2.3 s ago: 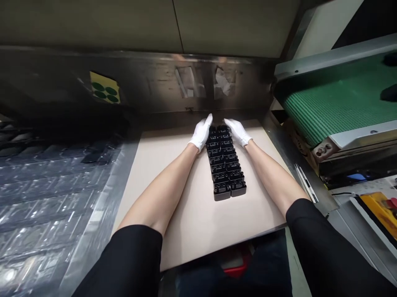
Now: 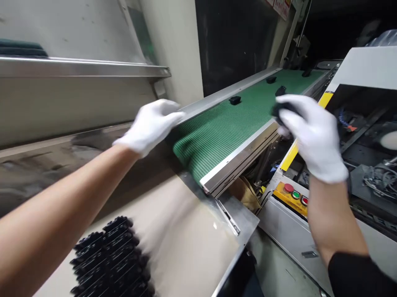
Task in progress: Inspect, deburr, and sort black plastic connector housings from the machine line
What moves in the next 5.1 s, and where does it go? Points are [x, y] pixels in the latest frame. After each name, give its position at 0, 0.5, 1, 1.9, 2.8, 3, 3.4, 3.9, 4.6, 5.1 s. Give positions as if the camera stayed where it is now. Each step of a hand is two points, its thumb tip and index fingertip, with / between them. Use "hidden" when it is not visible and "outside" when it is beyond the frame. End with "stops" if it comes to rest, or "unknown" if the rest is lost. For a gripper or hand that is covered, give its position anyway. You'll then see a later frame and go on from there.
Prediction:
black plastic connector housing: [283, 113] [278, 189] [274, 248] outside outside outside outside outside outside outside
black plastic connector housing: [235, 101] [236, 100] [181, 290] outside outside outside outside outside outside outside
left hand: [185, 117]/[181, 110] [234, 104]/[233, 100] outside/[181, 283] outside outside outside outside outside outside outside

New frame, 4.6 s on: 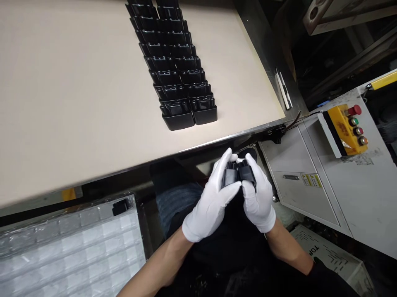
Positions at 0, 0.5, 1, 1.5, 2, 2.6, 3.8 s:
black plastic connector housing: [246, 172] [250, 184] [250, 187] [248, 189] [252, 185] [259, 185] [257, 182]
black plastic connector housing: [230, 175] [220, 188] [219, 187] [219, 185] [222, 185] [224, 184] [208, 184]
left hand: [240, 183]/[233, 151] [238, 196]/[222, 159] [236, 199]/[220, 158] [234, 196]/[222, 157] [236, 198]/[217, 154] [238, 199]/[218, 149] [230, 197]/[205, 139]
right hand: [241, 180]/[244, 155] [234, 187]/[249, 163] [235, 187]/[251, 162] [232, 190]/[251, 163] [241, 182]/[256, 159] [247, 184]/[266, 154] [236, 181]/[267, 140]

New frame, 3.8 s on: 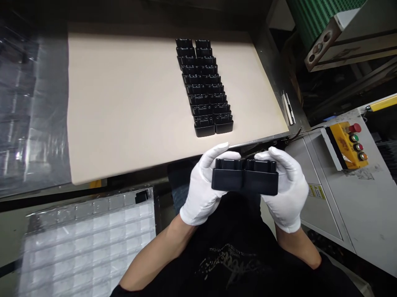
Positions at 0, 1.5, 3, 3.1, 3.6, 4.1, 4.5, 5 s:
black plastic connector housing: [261, 177] [247, 177] [231, 176] [234, 178] [233, 185] [230, 192] [238, 191] [247, 188]
black plastic connector housing: [228, 176] [227, 176] [209, 184] [206, 186] [205, 190] [203, 195] [206, 194] [199, 192]
left hand: [242, 185]/[227, 146] [234, 174]/[227, 154] [221, 184]/[219, 187] [223, 194]/[217, 185] [225, 198]/[216, 183] [226, 205]/[216, 187] [228, 203]/[219, 186] [218, 209]/[211, 185]
right hand: [246, 177]/[268, 151] [247, 174]/[243, 152] [230, 173]/[231, 182] [227, 181]/[228, 180] [218, 198]/[224, 178] [215, 205]/[222, 187] [222, 201]/[229, 184] [230, 199]/[236, 178]

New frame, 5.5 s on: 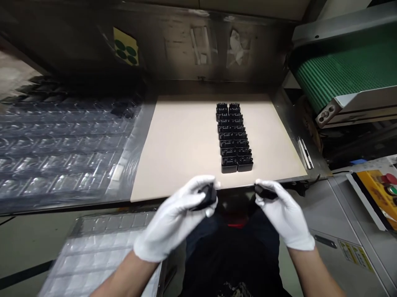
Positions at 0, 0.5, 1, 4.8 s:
black plastic connector housing: [265, 191] [254, 108] [234, 101] hidden
black plastic connector housing: [206, 196] [211, 102] [224, 102] hidden
left hand: [210, 192]/[215, 179] [210, 104]/[212, 94] [228, 88]/[228, 98] outside
right hand: [275, 182]/[267, 180] [253, 108]/[255, 99] [234, 97]/[231, 98] outside

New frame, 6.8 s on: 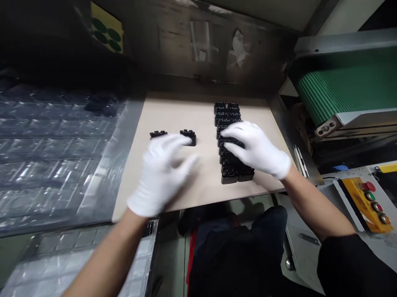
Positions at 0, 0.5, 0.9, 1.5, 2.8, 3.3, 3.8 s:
black plastic connector housing: [230, 176] [227, 184] [365, 204] outside outside outside outside
black plastic connector housing: [246, 174] [246, 180] [366, 252] outside outside outside outside
left hand: [196, 153]/[193, 139] [233, 188]/[233, 173] unknown
right hand: [224, 145]/[218, 138] [239, 185]/[242, 177] [379, 251]/[356, 239] outside outside outside outside

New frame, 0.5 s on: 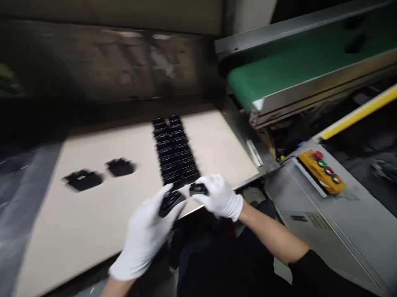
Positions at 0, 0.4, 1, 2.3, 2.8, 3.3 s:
black plastic connector housing: [171, 202] [302, 173] outside outside outside outside
black plastic connector housing: [198, 189] [318, 216] outside outside outside outside
right hand: [189, 198]/[191, 187] [325, 211]/[309, 207] outside outside outside outside

